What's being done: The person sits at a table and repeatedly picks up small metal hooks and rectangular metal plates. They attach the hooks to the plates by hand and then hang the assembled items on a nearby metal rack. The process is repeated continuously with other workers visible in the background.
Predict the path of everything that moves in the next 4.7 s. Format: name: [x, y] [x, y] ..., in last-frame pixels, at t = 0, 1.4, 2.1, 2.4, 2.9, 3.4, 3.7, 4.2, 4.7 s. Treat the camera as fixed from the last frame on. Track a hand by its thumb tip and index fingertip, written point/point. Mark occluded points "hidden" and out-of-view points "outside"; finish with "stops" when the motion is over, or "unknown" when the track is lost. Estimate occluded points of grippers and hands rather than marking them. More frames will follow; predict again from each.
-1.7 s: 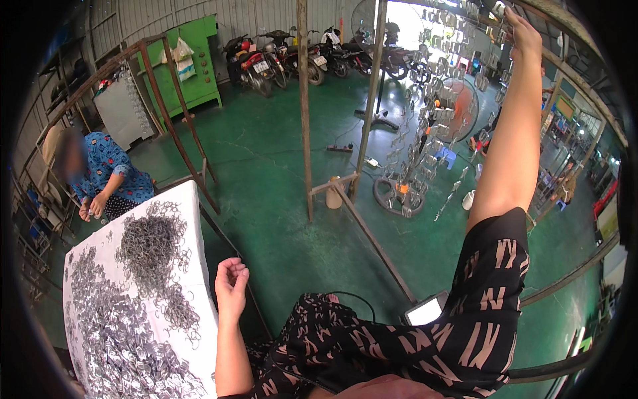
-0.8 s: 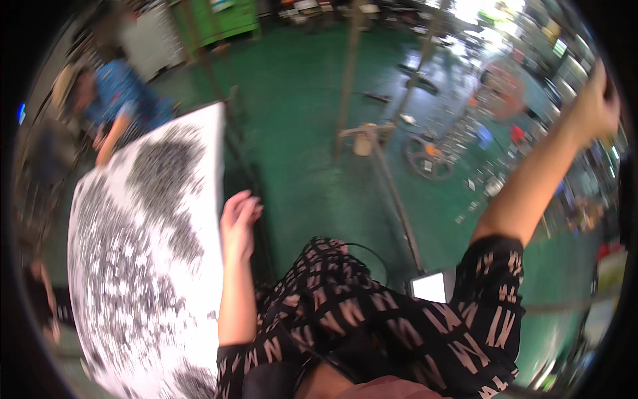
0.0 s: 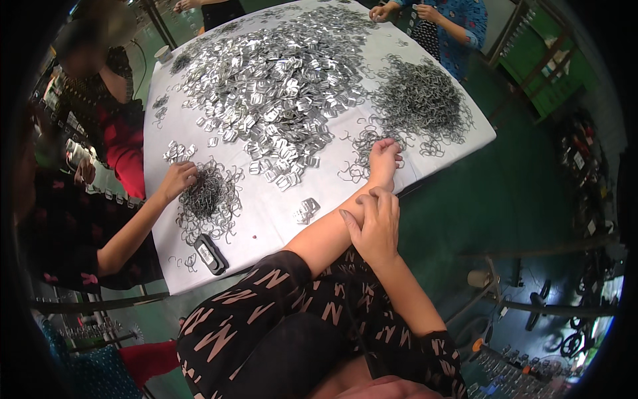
left hand: [396, 143]/[393, 141] [337, 126]/[338, 119] [350, 121]/[341, 105] [390, 114]/[375, 103] [371, 101]/[365, 96] [356, 111]/[355, 107] [362, 95]/[359, 85] [350, 128]/[359, 121] [345, 140]/[344, 135]
right hand: [343, 212]/[362, 200] [378, 156]/[397, 144] [375, 156]/[395, 144] [377, 157]/[397, 146] [379, 157]/[398, 145] [378, 156]/[396, 145] [378, 157]/[397, 146] [368, 159]/[393, 142] [361, 165]/[387, 142]

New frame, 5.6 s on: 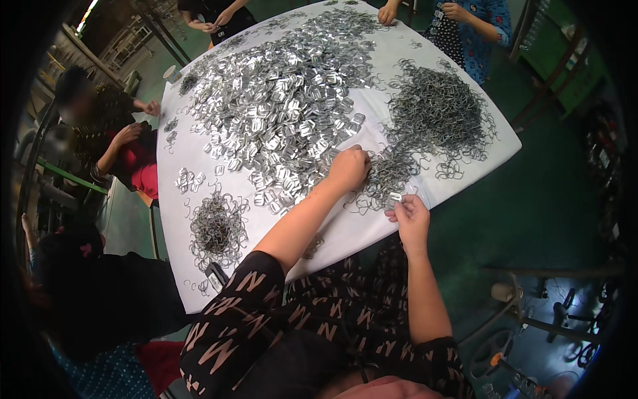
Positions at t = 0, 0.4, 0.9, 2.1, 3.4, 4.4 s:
chain of metal plates and hooks: [396, 198] [395, 196] [389, 201] [392, 200] [371, 203] [371, 205]
left hand: [365, 163]/[364, 162] [362, 166]/[361, 163] [360, 174]/[361, 172] [362, 180]/[361, 178] [357, 209]/[353, 205] [358, 212]/[357, 208]
right hand: [394, 203]/[396, 201] [392, 203]/[394, 196] [387, 205]/[390, 200] [387, 205]/[391, 200] [369, 208]/[374, 203] [372, 208]/[375, 206]

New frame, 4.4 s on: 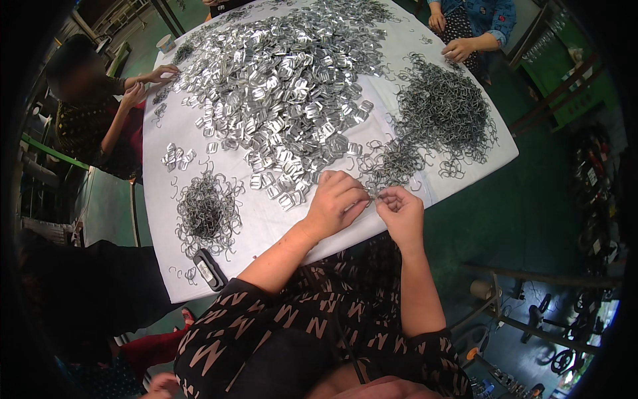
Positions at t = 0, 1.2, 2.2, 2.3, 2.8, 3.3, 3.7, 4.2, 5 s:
chain of metal plates and hooks: [377, 198] [367, 221] [365, 214] [364, 213] [368, 183] hidden hidden hidden hidden
slotted metal plate: hidden hidden [397, 147] [394, 145] [392, 145] [390, 168] [416, 157] [385, 159] [354, 151]
left hand: [364, 203]/[364, 200] [364, 221]/[357, 220] [361, 214]/[355, 212] [360, 213]/[355, 210] [365, 190]/[359, 187] [369, 188]/[368, 181] [347, 167]/[346, 165] [364, 172]/[360, 168] [345, 164]/[342, 158]
right hand: [376, 200]/[379, 198] [406, 160]/[406, 157] [394, 157]/[397, 141] [393, 154]/[395, 139] [391, 157]/[390, 138] [392, 179]/[391, 162] [415, 167]/[420, 148] [386, 170]/[393, 147] [359, 163]/[362, 141]

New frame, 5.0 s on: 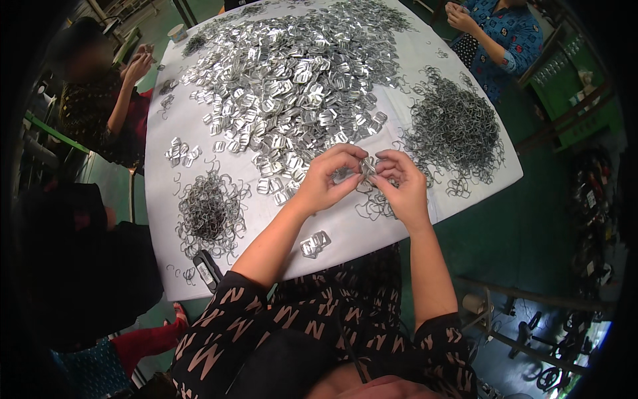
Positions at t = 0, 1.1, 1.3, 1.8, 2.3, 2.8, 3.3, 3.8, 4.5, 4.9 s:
slotted metal plate: [368, 166] [376, 175] [387, 177] hidden hidden hidden hidden hidden hidden hidden
slotted metal plate: hidden [399, 162] [395, 162] [403, 167] [407, 161] [426, 159] [395, 161] [372, 148] [355, 170] [399, 241]
slotted metal plate: hidden hidden hidden hidden hidden hidden hidden hidden [381, 146] [421, 209]
left hand: [359, 178]/[356, 172] [371, 183]/[368, 179] [382, 185]/[378, 180] [388, 185]/[384, 180] [389, 172]/[391, 164] [363, 183]/[364, 180] [387, 168]/[384, 164] [365, 148]/[364, 145] [355, 166]/[351, 164] [406, 228]/[403, 221]
right hand: [372, 177]/[377, 156] [397, 161]/[399, 150] [395, 168]/[399, 155] [406, 172]/[406, 163] [414, 163]/[414, 159] [431, 162]/[432, 158] [399, 167]/[399, 163] [379, 154]/[378, 149] [372, 158]/[375, 141] [421, 221]/[423, 193]

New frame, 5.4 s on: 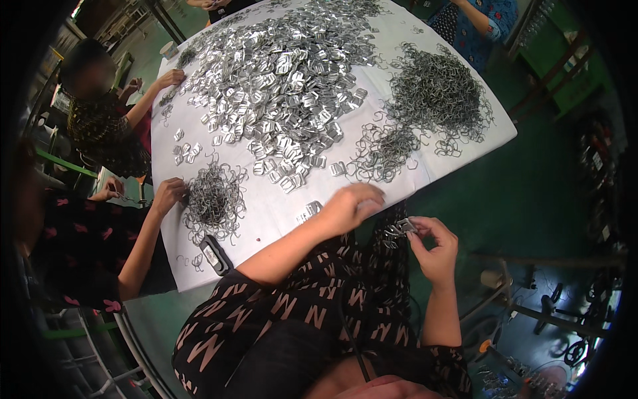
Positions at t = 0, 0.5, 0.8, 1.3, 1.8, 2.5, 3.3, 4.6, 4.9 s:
slotted metal plate: [406, 226] [393, 230] [389, 232] [387, 229] [392, 230] [381, 243] [389, 228] hidden hidden
slotted metal plate: [338, 169] [338, 169] [338, 169] [338, 169] [338, 169] [338, 187] [405, 201] [406, 210] [401, 210]
left hand: [376, 207]/[379, 201] [344, 166]/[344, 165] [353, 170]/[352, 168] [358, 183]/[358, 181] [382, 233]/[385, 228] [374, 245]/[373, 242] [381, 230]/[381, 226] [367, 188]/[368, 184] [385, 219]/[385, 216]
right hand: [413, 233]/[414, 219] [398, 236]/[395, 224] [395, 236]/[394, 222] [391, 236]/[395, 218] [393, 236]/[402, 216] [338, 193]/[336, 180] [402, 212]/[402, 205] [403, 219]/[402, 214] [396, 219]/[395, 215]

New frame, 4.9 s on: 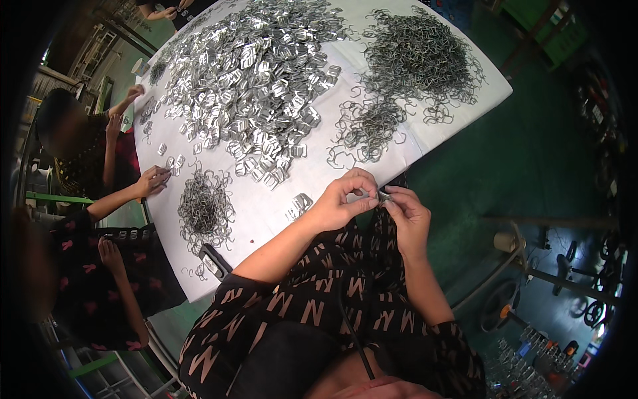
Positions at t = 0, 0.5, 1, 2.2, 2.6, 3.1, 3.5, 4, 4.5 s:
slotted metal plate: [384, 197] [374, 206] hidden hidden hidden hidden hidden hidden hidden
slotted metal plate: [298, 152] [298, 152] [291, 140] [388, 201] [382, 199] [377, 204] [372, 212] [366, 212] hidden
slotted metal plate: hidden hidden hidden hidden hidden hidden hidden [331, 117] [374, 193]
left hand: [373, 204]/[373, 200] [368, 210]/[368, 206] [353, 225]/[353, 222] [354, 181]/[355, 176] [335, 140]/[333, 140] [368, 215]/[368, 207] [369, 221]/[368, 215] [365, 222]/[364, 216] [369, 215]/[366, 206]
right hand: [387, 201]/[386, 197] [382, 187]/[382, 181] [289, 166]/[286, 152] [396, 205]/[398, 202] [393, 204]/[396, 202] [385, 207]/[388, 205] [372, 168]/[372, 162] [338, 124]/[340, 120] [385, 200]/[385, 194]

